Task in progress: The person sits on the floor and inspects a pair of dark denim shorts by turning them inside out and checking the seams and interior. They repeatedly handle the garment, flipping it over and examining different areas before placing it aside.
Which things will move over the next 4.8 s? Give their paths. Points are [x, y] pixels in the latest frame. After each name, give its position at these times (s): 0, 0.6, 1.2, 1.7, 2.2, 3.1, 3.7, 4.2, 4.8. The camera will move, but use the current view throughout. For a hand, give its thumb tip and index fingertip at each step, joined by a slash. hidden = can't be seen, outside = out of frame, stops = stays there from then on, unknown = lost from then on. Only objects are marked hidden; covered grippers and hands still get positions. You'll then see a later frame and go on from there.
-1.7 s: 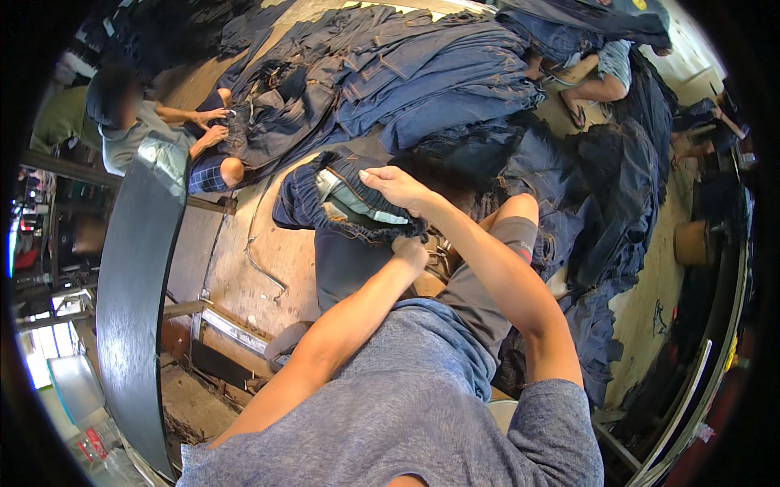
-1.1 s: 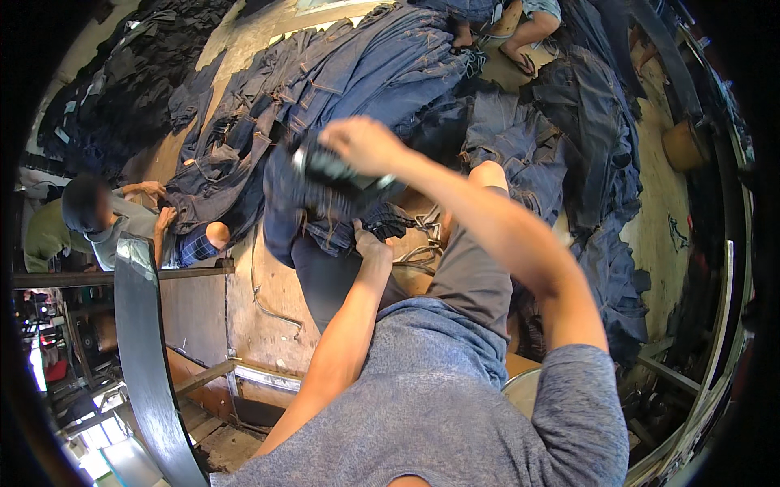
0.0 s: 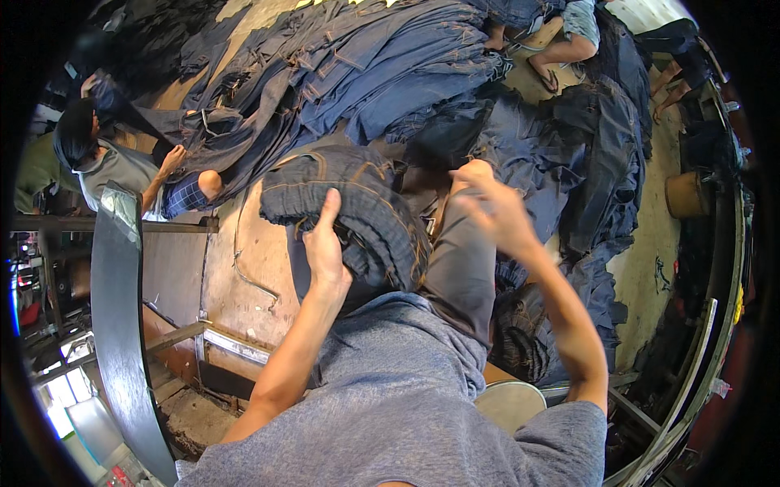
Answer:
dark denim pants with elastic waist: [353, 201] [396, 220] [429, 205] [448, 216] [640, 154] [575, 314] stops
dark denim pants with elastic waist: hidden [319, 214] [346, 243] [370, 248] [364, 233] [372, 231] [425, 229] [433, 254] [453, 262]
left hand: [332, 192]/[340, 186] [378, 233]/[372, 224] [416, 270]/[405, 255] [440, 286]/[432, 272] [371, 231]/[357, 215] [383, 224]/[381, 214] [412, 233]/[414, 237] [445, 334]/[438, 315] [475, 359]/[461, 323]
right hand: [458, 210]/[460, 174] [421, 197]/[406, 200] [473, 200]/[467, 188] [497, 233]/[488, 226] [751, 201]/[749, 198] [557, 349]/[564, 338] [463, 236]/[449, 204] [481, 263]/[473, 220] [497, 252]/[494, 227]

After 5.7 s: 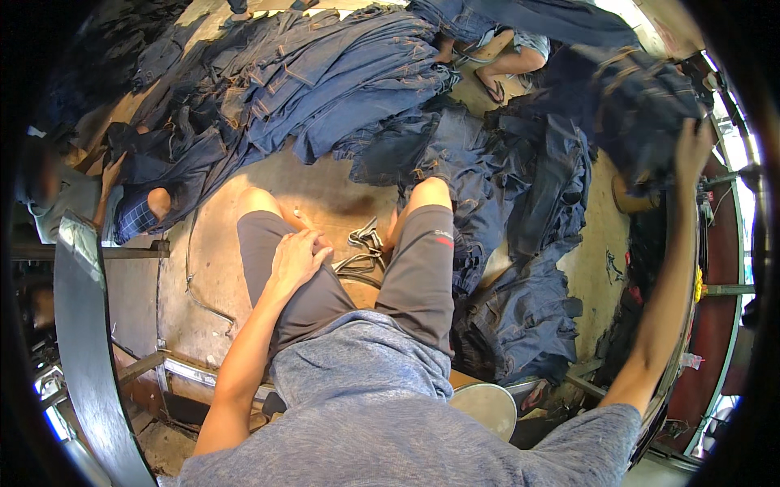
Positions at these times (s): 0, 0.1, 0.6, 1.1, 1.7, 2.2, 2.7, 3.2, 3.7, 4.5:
dark denim pants with elastic waist: [628, 110] [590, 130] [468, 186] stops
bundle of dark denim pants: [335, 73] [335, 73] [335, 73] [335, 73] [335, 73] [335, 73] [386, 57] [390, 39] [391, 35] [344, 40]
left hand: [328, 251]/[319, 237] [329, 250]/[319, 237] [327, 252]/[319, 238] [332, 250]/[323, 235] [343, 173]/[337, 162] [349, 66]/[346, 53] [346, 46]/[330, 38] [356, 51]/[359, 45] [314, 99]/[319, 94] [354, 86]/[343, 58]
right hand: [687, 117]/[690, 105] [631, 134]/[629, 108] [429, 255]/[441, 219] [437, 231]/[453, 224] [414, 213]/[434, 190] [422, 215]/[440, 199] stops

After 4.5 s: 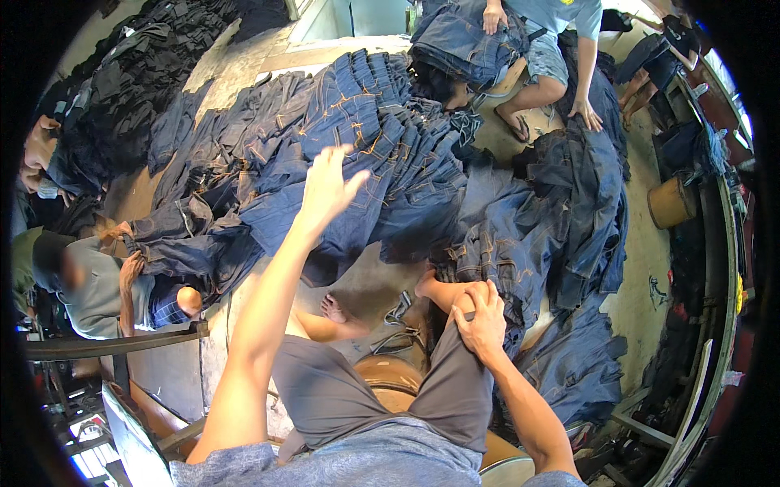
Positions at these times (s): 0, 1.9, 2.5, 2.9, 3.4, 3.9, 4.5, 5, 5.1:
bundle of dark denim pants: [341, 128] [359, 119] [354, 145] [308, 204] [254, 329] [415, 378] [423, 384] [418, 384] [414, 386]
thin denim tie strip: hidden [379, 114] [361, 147] [304, 209] [250, 330] [427, 379] [434, 388] [424, 389] [423, 390]
left hand: [363, 181]/[345, 150] [377, 123]/[346, 123] [354, 164]/[331, 169] [281, 193]/[268, 211] [127, 338]/[133, 379] [417, 376]/[374, 380] [424, 383]/[389, 389] [401, 391]/[388, 388] [402, 395]/[393, 388]
right hand: [456, 311]/[468, 291] [455, 310]/[466, 291] [449, 307]/[463, 288] [442, 307]/[456, 286] [430, 286]/[443, 268] [571, 385]/[584, 371] outside outside outside

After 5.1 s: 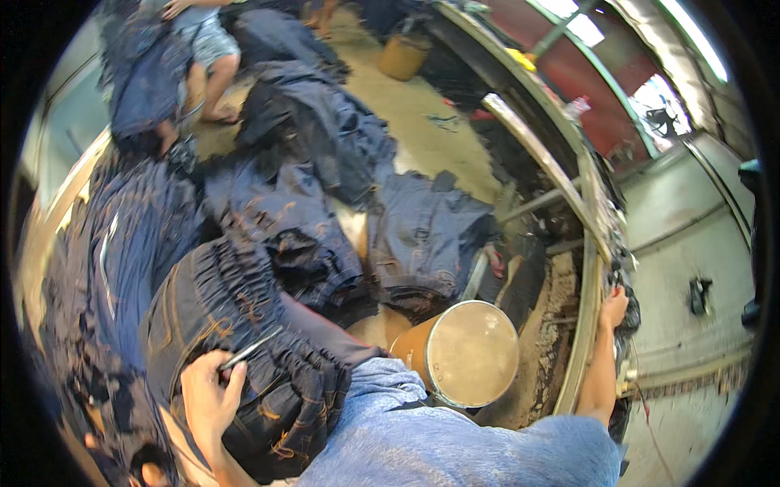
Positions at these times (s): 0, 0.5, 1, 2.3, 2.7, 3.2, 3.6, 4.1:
bundle of dark denim pants: [244, 353] [230, 376] [224, 376] [222, 379] [227, 376] [230, 367] stops
red-handled cutter: hidden [332, 272] [268, 344] [257, 354] [255, 355] [255, 355] [252, 355] [307, 297]
thin denim tie strip: [250, 349] [262, 347] [259, 357] [262, 357] [259, 357] [257, 359] [239, 370] [150, 404]
left hand: [240, 367]/[231, 368] [246, 367]/[237, 360] [244, 370]/[236, 370] [246, 372]/[241, 373] [244, 372]/[240, 372] [241, 374]/[238, 375] [236, 377]/[229, 378] [99, 425]/[93, 422]
right hand: [612, 286]/[615, 287] [341, 288]/[324, 270] [282, 351]/[253, 342] [285, 352]/[253, 352] [285, 352]/[257, 352] [282, 356]/[255, 354] [281, 348]/[246, 348] [312, 309]/[300, 276]

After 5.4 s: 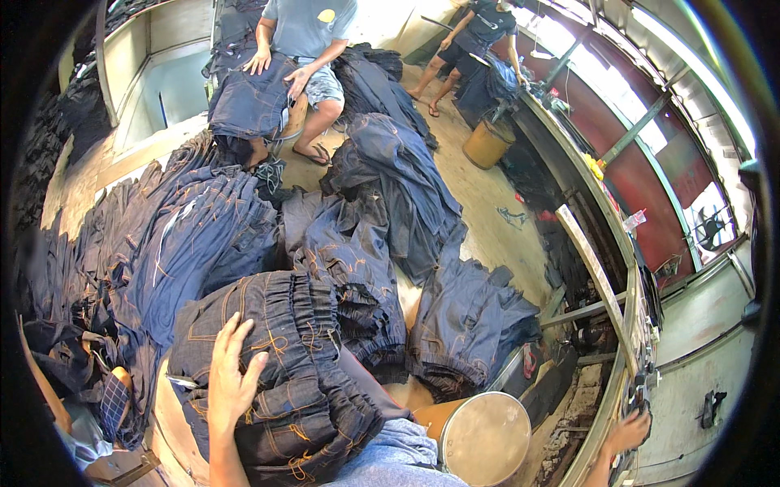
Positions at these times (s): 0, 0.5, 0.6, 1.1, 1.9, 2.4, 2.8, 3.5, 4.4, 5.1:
bundle of dark denim pants: [278, 371] [260, 387] [260, 387] [263, 391] [256, 401] [175, 387] [162, 348] [263, 393] [273, 397] [273, 397]
dark denim pants with elastic waist: hidden hidden hidden hidden hidden hidden hidden [255, 363] [259, 380] [247, 371]
left hand: [261, 359]/[244, 323] [153, 415]/[142, 405] [163, 442]/[166, 418] [236, 483]/[205, 433] [199, 475]/[163, 478] [172, 440]/[134, 448] unknown
right hand: [637, 412]/[645, 414] [391, 291]/[378, 268] [341, 315]/[308, 307] [313, 356]/[271, 383] [223, 357]/[191, 342] [40, 313]/[49, 289] unknown

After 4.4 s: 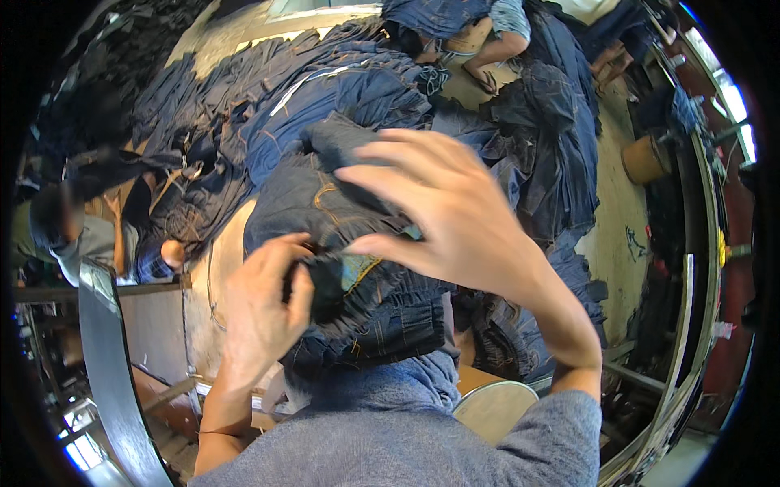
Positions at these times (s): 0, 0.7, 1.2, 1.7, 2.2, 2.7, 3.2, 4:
bundle of dark denim pants: [353, 268] [353, 268] [353, 268] [353, 268] [353, 268] [353, 268] [313, 289] [321, 276]
dark denim pants with elastic waist: [347, 225] [340, 207] [397, 78] [653, 233] [516, 318] stops
dark denim pants with elastic waist: hidden hidden [370, 204] [370, 204] [370, 204] [318, 219] [322, 184] [319, 183]
left hand: [299, 268]/[303, 255] [259, 178]/[262, 163] outside [384, 450]/[388, 434] [304, 253]/[280, 244] [295, 267]/[287, 250] [397, 275]/[390, 227] [422, 270]/[419, 208]
right hand: [373, 244]/[367, 172] [323, 148]/[334, 155] outside [702, 294]/[710, 274] [532, 289]/[540, 275] [346, 234]/[347, 219] [362, 116]/[375, 123] [366, 114]/[378, 118]

